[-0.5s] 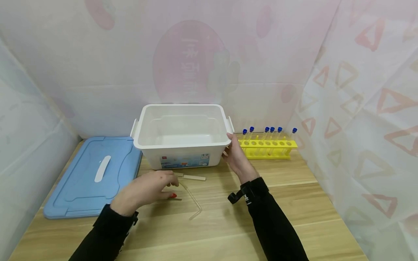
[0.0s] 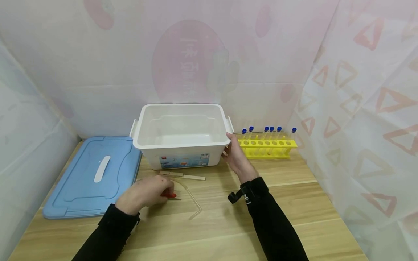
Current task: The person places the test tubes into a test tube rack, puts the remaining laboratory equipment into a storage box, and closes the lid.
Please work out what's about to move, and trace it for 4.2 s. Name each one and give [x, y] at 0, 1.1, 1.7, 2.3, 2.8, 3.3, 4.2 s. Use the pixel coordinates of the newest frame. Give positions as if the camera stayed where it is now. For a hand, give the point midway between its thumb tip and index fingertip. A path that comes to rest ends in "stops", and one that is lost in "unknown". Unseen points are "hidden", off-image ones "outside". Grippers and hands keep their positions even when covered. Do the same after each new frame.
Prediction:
thin metal spatula: [163, 199] [168, 198] [177, 181] [167, 148] [164, 136] [166, 136] hidden
left hand: [163, 197] [169, 197] [176, 180] [173, 150] [166, 136] [164, 136] unknown

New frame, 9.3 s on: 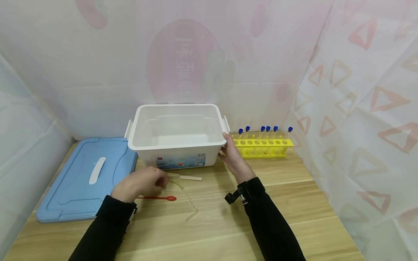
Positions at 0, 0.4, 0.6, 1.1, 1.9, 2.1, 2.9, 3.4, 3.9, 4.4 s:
clear glass rod: hidden hidden hidden [162, 184] [166, 171] [170, 163] [160, 144] [167, 131] [173, 130] [176, 135]
left hand: [156, 187] [154, 188] [155, 188] [158, 184] [163, 170] [164, 164] [157, 144] [165, 131] [172, 131] [175, 137]

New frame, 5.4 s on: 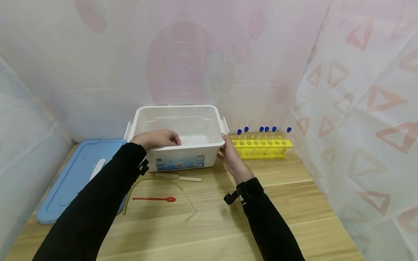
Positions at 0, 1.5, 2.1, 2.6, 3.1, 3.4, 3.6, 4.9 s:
left hand: [174, 146] [178, 132] [172, 134] [167, 142] [162, 152] [161, 156] [163, 160] [157, 193]

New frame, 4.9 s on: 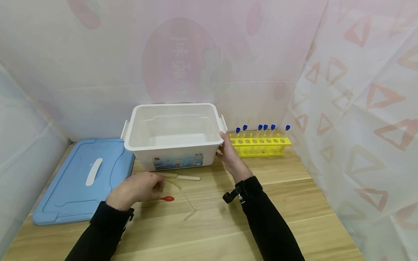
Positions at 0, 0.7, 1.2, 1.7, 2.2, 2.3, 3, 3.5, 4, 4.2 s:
red plastic spoon: [153, 199] [155, 197] [155, 198] [157, 194] [157, 189] [157, 188] [155, 172] [151, 152] [152, 135] hidden
left hand: [155, 192] [151, 196] [151, 196] [152, 192] [152, 188] [151, 187] [148, 173] [145, 154] [144, 135] unknown

